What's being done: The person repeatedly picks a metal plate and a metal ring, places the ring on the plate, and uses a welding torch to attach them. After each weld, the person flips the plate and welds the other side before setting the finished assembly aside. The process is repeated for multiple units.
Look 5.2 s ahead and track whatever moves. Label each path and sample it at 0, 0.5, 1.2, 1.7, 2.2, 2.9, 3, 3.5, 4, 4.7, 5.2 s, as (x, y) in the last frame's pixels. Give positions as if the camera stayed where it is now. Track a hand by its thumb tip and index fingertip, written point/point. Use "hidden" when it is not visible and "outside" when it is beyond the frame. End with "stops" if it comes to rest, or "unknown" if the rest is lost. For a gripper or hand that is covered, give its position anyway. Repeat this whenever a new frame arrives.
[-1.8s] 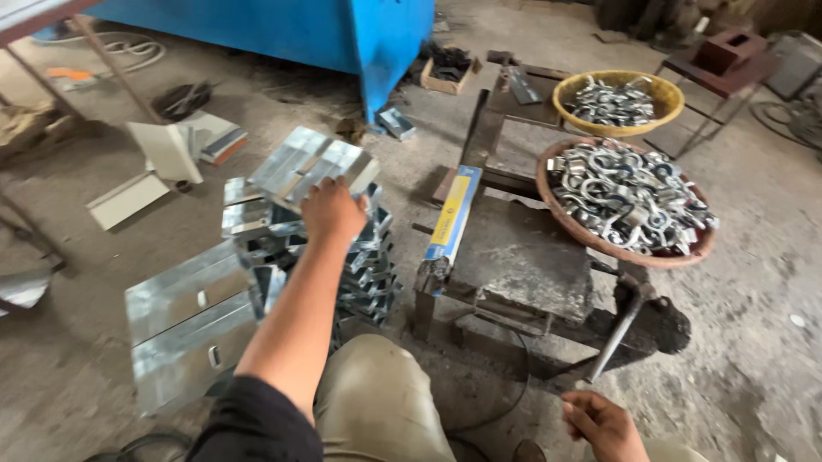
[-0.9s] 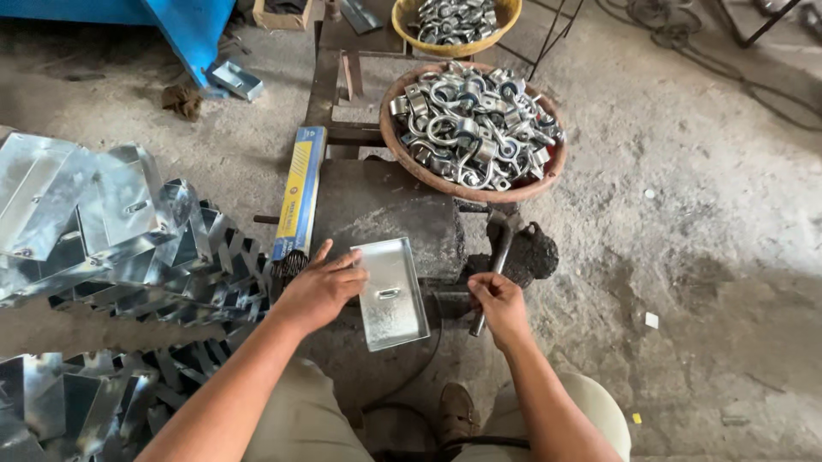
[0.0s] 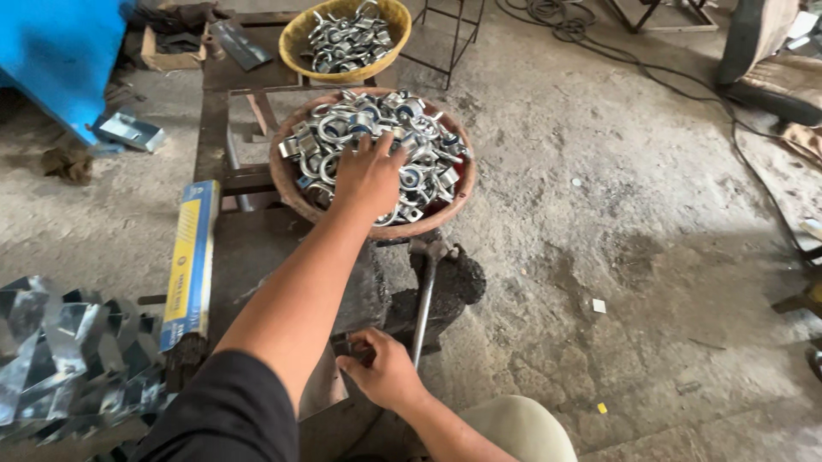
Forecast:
slotted rectangular metal plate: (322, 382) (293, 359) (293, 359) (293, 359) (293, 359) (288, 352) (298, 354) (305, 357) (310, 357) stops
shiny metal ring with clasp: hidden (373, 223) (265, 318) (249, 363) (278, 367) (327, 391) (325, 361) (310, 320) (318, 327) (317, 325) (319, 319)
shiny metal ring with clasp: hidden (408, 240) (390, 252) (388, 250) hidden hidden hidden hidden hidden hidden hidden
metal-handled hammer: (425, 298) (425, 298) (425, 298) (425, 298) (425, 298) (425, 298) (425, 298) (431, 295) (440, 293) (397, 370) (373, 374)
left hand: (391, 172)/(395, 159) (379, 229)/(394, 218) (243, 304)/(252, 299) (229, 351)/(237, 348) (269, 357)/(270, 351) (319, 344)/(325, 353) (317, 334)/(319, 335) (309, 294)/(309, 290) (321, 300)/(317, 298) (318, 299)/(323, 296) (316, 296)/(322, 295)
right hand: (342, 360)/(355, 342) (396, 310)/(434, 274) (392, 280)/(401, 260) (395, 274)/(406, 252) (434, 199)/(437, 203) (352, 401)/(336, 399) (357, 387)/(338, 381) (439, 307)/(455, 298) (441, 319)/(439, 312) (422, 429)/(420, 412) (411, 436)/(413, 422)

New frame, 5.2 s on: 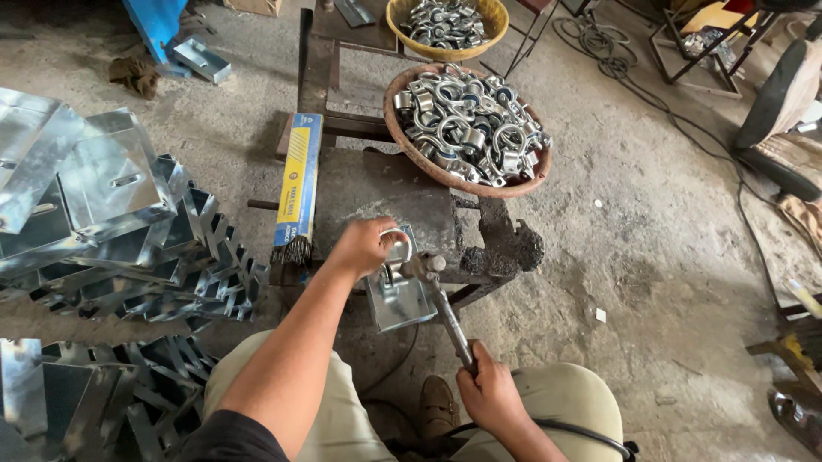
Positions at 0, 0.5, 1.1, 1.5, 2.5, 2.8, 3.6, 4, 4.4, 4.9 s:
slotted rectangular metal plate: (398, 282) (398, 282) (398, 280) (401, 282) (405, 279) (403, 280) (412, 246) (384, 215) stops
shiny metal ring with clasp: (396, 258) (398, 260) (400, 257) (403, 255) (399, 260) (397, 264) (406, 235) hidden hidden hidden
metal-handled hammer: (446, 309) (444, 308) (442, 314) (740, 382) (455, 310) (471, 296) (508, 263) (510, 246) stops
left hand: (398, 237)/(401, 238) (404, 238)/(407, 244) (402, 234)/(403, 235) (403, 235)/(406, 228) (390, 239)/(381, 229) (385, 243)/(382, 231) (393, 221)/(388, 225) (393, 257)/(386, 241) (382, 212)/(384, 205) (388, 211)/(387, 203)
right hand: (464, 369)/(467, 359) (464, 368)/(469, 356) (463, 355)/(467, 348) (627, 355)/(639, 346) (476, 365)/(478, 360) (652, 384)/(656, 366) (520, 309)/(527, 294) (498, 288)/(506, 271) (580, 348)/(593, 335) (614, 403)/(612, 396)

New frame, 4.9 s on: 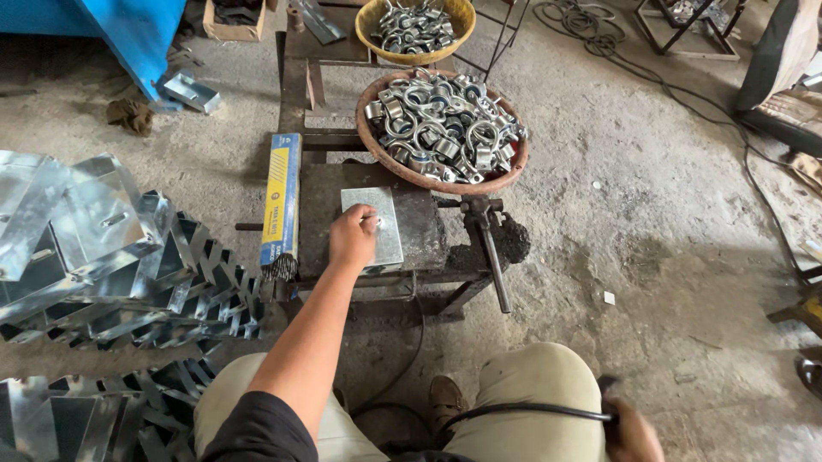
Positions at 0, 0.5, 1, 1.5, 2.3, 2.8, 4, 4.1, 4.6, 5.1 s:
black welding electrode holder: (610, 404) (520, 265) (446, 271) (438, 270) (432, 271) (430, 272) stops
left hand: (375, 218)/(373, 211) (366, 214)/(364, 209) (364, 219)/(362, 212) (358, 222)/(358, 219) stops
right hand: (619, 385)/(618, 379) (548, 253)/(523, 248) (421, 282)/(445, 258) (410, 284)/(440, 256) (403, 289)/(438, 255) (402, 291)/(439, 256) (403, 290)/(438, 256) (402, 292)/(432, 258) stops

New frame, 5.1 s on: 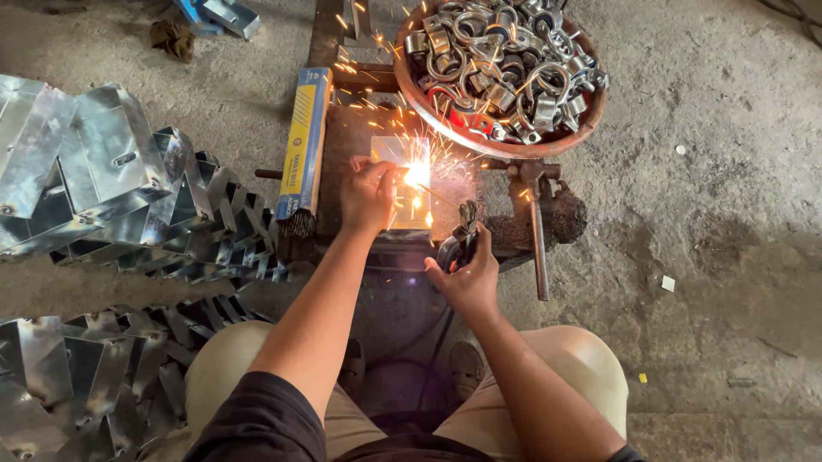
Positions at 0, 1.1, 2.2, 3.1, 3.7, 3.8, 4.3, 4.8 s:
slotted rectangular metal plate: (402, 182) (401, 183) (394, 176) (380, 179) (399, 200) stops
black welding electrode holder: (460, 243) (477, 239) (496, 223) (509, 226) (499, 225) (483, 234) (465, 243) (466, 245)
left hand: (391, 175)/(392, 169) (394, 174)/(393, 169) (436, 220)/(368, 192) (340, 226)/(413, 222) (354, 244)/(346, 164) (349, 247)/(342, 169) (350, 251)/(345, 170) (348, 254)/(339, 175)
right hand: (428, 260)/(469, 223) (443, 248)/(482, 221) (456, 235)/(490, 205) (480, 229)/(503, 218) (472, 228)/(490, 217) (454, 240)/(481, 216) (441, 256)/(464, 228) (438, 261)/(463, 231)

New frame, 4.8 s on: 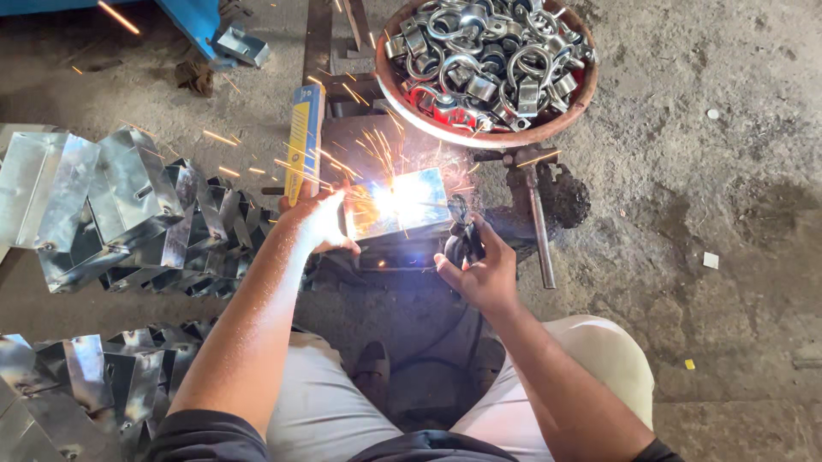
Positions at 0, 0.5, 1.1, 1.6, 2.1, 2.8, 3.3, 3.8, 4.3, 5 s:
black welding electrode holder: (462, 239) (460, 241) (464, 238) (481, 230) (389, 275) (395, 264) (391, 266) (388, 265) (401, 265) (400, 264)
left hand: (355, 259)/(340, 185) (359, 257)/(340, 182) (361, 259)/(346, 178) (364, 231)/(353, 219) (444, 355)/(451, 320) (457, 336)/(462, 307) (455, 335)/(461, 309) (461, 333)/(463, 313) (456, 338)/(458, 310) (449, 329)/(452, 313)
right hand: (436, 258)/(458, 226) (437, 257)/(455, 231) (439, 257)/(460, 227) (466, 247)/(493, 204) (388, 290)/(391, 252) (395, 276)/(397, 240) (396, 277)/(396, 242) (393, 277)/(393, 241) (399, 278)/(401, 244) (399, 277)/(402, 241)

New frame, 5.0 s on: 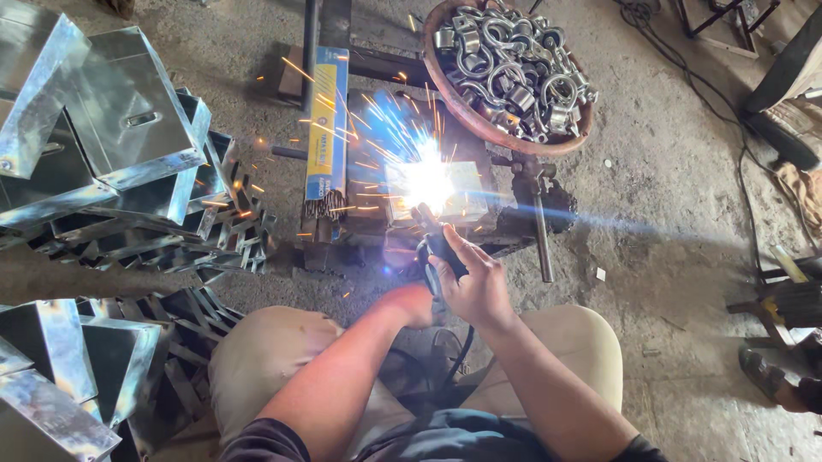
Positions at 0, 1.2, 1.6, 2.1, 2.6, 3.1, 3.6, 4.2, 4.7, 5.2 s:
slotted rectangular metal plate: (434, 193) (434, 193) (434, 193) (437, 192) (528, 282) (763, 378) stops
black welding electrode holder: (439, 246) (497, 232) (596, 301) (619, 390) (647, 413) (666, 409) hidden hidden hidden (657, 397)
slotted rectangular metal plate: hidden hidden hidden hidden hidden hidden outside outside (344, 195) (455, 215)
left hand: (434, 319)/(432, 304) (441, 325)/(431, 305) (441, 272)/(434, 263) (409, 233)/(406, 156) (569, 309)/(593, 257) (541, 325)/(554, 288) (160, 270)/(127, 262) outside (180, 182)/(205, 182) (424, 256)/(431, 261)
right hand: (435, 259)/(446, 225) (507, 233)/(513, 205) (611, 285)/(589, 279) (626, 386)/(595, 392) (664, 414)/(660, 421) (644, 389)/(644, 394) (505, 243)/(507, 244) (472, 252)/(475, 250) (474, 257)/(476, 250) (487, 248)/(488, 246)

